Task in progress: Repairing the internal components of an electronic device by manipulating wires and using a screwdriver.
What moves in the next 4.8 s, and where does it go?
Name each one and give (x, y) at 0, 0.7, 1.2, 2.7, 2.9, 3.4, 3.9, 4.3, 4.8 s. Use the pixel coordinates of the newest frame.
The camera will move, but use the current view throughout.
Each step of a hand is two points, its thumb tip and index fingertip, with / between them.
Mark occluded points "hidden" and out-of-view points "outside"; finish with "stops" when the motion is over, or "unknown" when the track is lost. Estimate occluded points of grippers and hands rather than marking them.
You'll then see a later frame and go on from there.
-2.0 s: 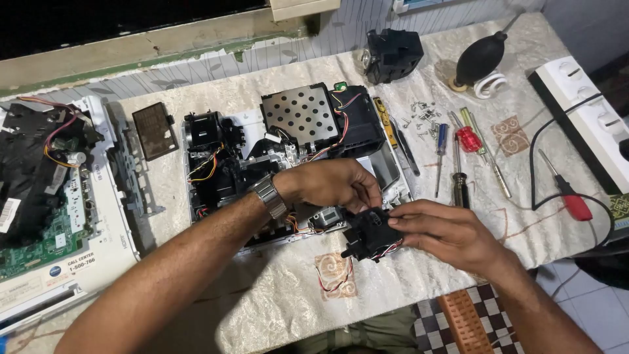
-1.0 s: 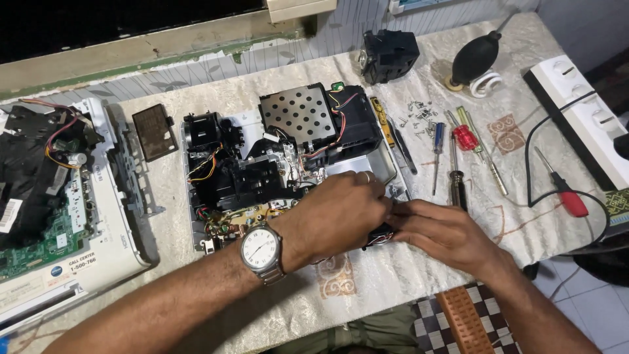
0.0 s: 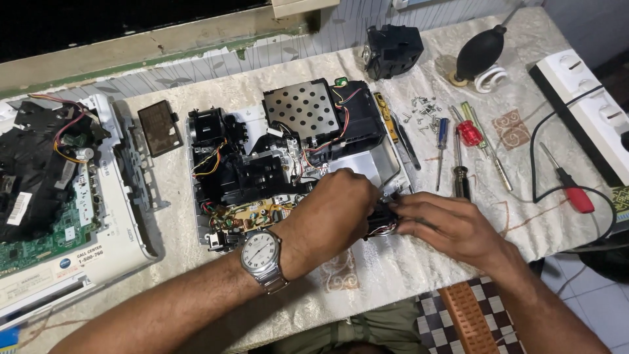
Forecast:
black plastic housing with red and white wires: (381, 219) (380, 221) (372, 220) (369, 223) (369, 223) (372, 218) stops
left hand: (365, 218)/(366, 220) (352, 217)/(363, 217) (359, 208)/(363, 208) (374, 215)/(370, 197) (374, 217)/(371, 198) (380, 205)/(381, 199) (376, 206)/(372, 201) stops
right hand: (402, 225)/(399, 214) (400, 227)/(398, 216) (399, 229)/(391, 215) (385, 203)/(377, 200) (401, 190)/(392, 187) (466, 131)/(463, 124) (434, 127)/(427, 119) (408, 124)/(407, 119) (434, 119)/(430, 108)

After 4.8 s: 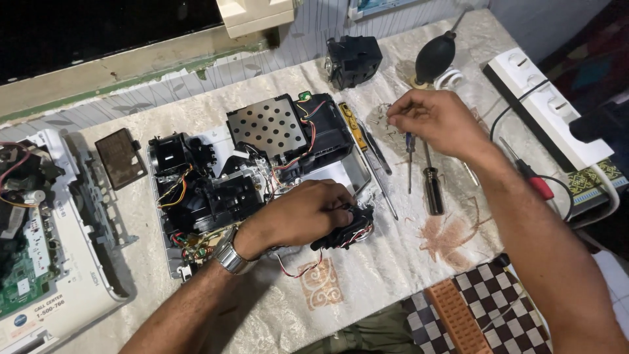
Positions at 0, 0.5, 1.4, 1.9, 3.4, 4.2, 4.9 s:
long yellow-handled screwdriver: (358, 137) (358, 137) (368, 135) (392, 136) (379, 130) (423, 140) (510, 241)
small silver screw: hidden hidden hidden hidden (428, 53) outside (373, 174)
right hand: (397, 124)/(392, 114) (424, 130)/(424, 114) (411, 179)/(414, 168) (460, 81)/(477, 77) (403, 85)/(420, 45) (464, 103)/(452, 88) (424, 203)/(412, 198)

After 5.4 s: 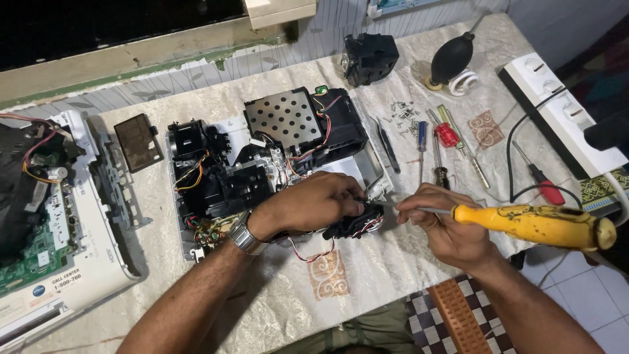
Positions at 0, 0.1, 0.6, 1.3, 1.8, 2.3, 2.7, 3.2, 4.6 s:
long yellow-handled screwdriver: (491, 218) (489, 217) (468, 227) (464, 212) (469, 214) (478, 175) (463, 158) (470, 158) (477, 175)
right hand: (409, 205)/(398, 205) (407, 205)/(397, 205) (402, 213)/(384, 216) (396, 209)/(383, 209) (388, 206)/(396, 203) (402, 196)/(399, 180) (414, 184)/(393, 174) (435, 176)/(422, 150) (478, 202)/(490, 157)

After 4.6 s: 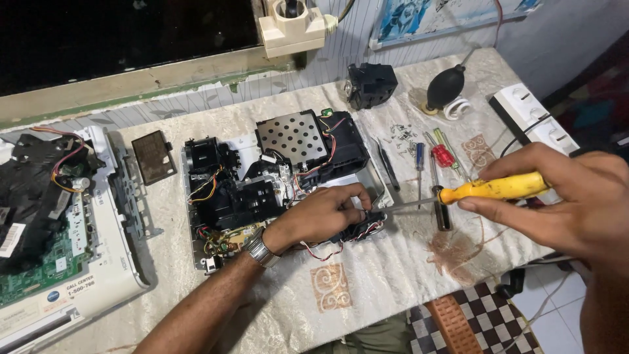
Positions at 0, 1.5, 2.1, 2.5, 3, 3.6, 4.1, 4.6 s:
long yellow-handled screwdriver: (472, 191) (472, 212) (508, 204) (413, 178) (393, 185) stops
stubby translucent red screwdriver: (441, 154) (441, 154) (441, 154) (441, 154) (446, 155) (452, 160) (404, 216) (390, 217)
right hand: (473, 215)/(483, 175) (466, 222)/(495, 210) (511, 206)/(515, 192) (414, 197)/(411, 178) (440, 168)/(441, 148) (449, 172)/(447, 151) (402, 229)/(400, 208) (412, 231)/(390, 207)

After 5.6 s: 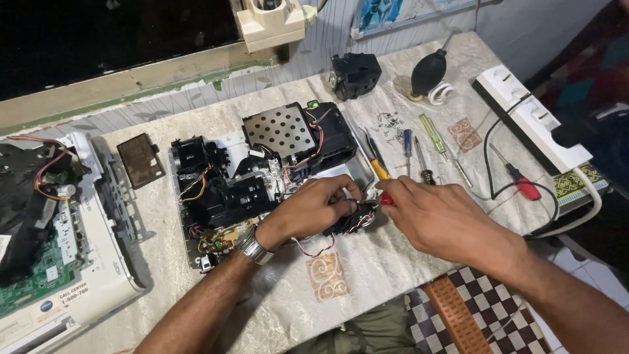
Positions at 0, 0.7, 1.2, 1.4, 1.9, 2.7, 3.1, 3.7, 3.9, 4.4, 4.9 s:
right hand: (388, 211)/(391, 198) (381, 213)/(382, 208) (386, 217)/(386, 208) (400, 215)/(379, 211) (377, 216)/(373, 202) (385, 215)/(383, 207) (374, 215)/(379, 213) (390, 212)/(386, 209) (399, 211)/(386, 210) (373, 221)/(381, 215) (387, 221)/(389, 211)

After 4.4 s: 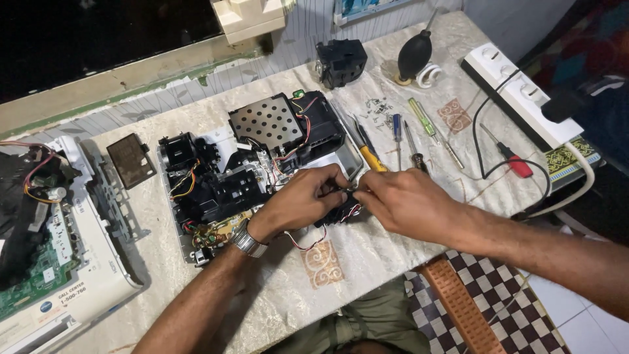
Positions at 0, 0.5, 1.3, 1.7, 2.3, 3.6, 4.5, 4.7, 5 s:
black plastic housing with red and white wires: (340, 209) (346, 206) (343, 207) (344, 209) (345, 212) (344, 215) (350, 213) (353, 213) (358, 210)
stubby translucent red screwdriver: hidden (370, 189) (377, 188) (380, 188) (409, 148) (390, 199) stops
left hand: (344, 199)/(344, 193) (341, 198)/(345, 192) (343, 199)/(345, 193) (343, 202)/(343, 193) (344, 214)/(345, 190) (338, 210)/(341, 192) (335, 208)/(341, 206) (338, 208)/(340, 208) (342, 214)/(340, 215)
right hand: (361, 204)/(369, 198) (375, 204)/(376, 194) (368, 201)/(362, 191) (368, 204)/(372, 203) (401, 157)/(397, 149) (372, 214)/(377, 204) (372, 209)/(376, 201) (371, 211)/(375, 204) (372, 211)/(375, 206)

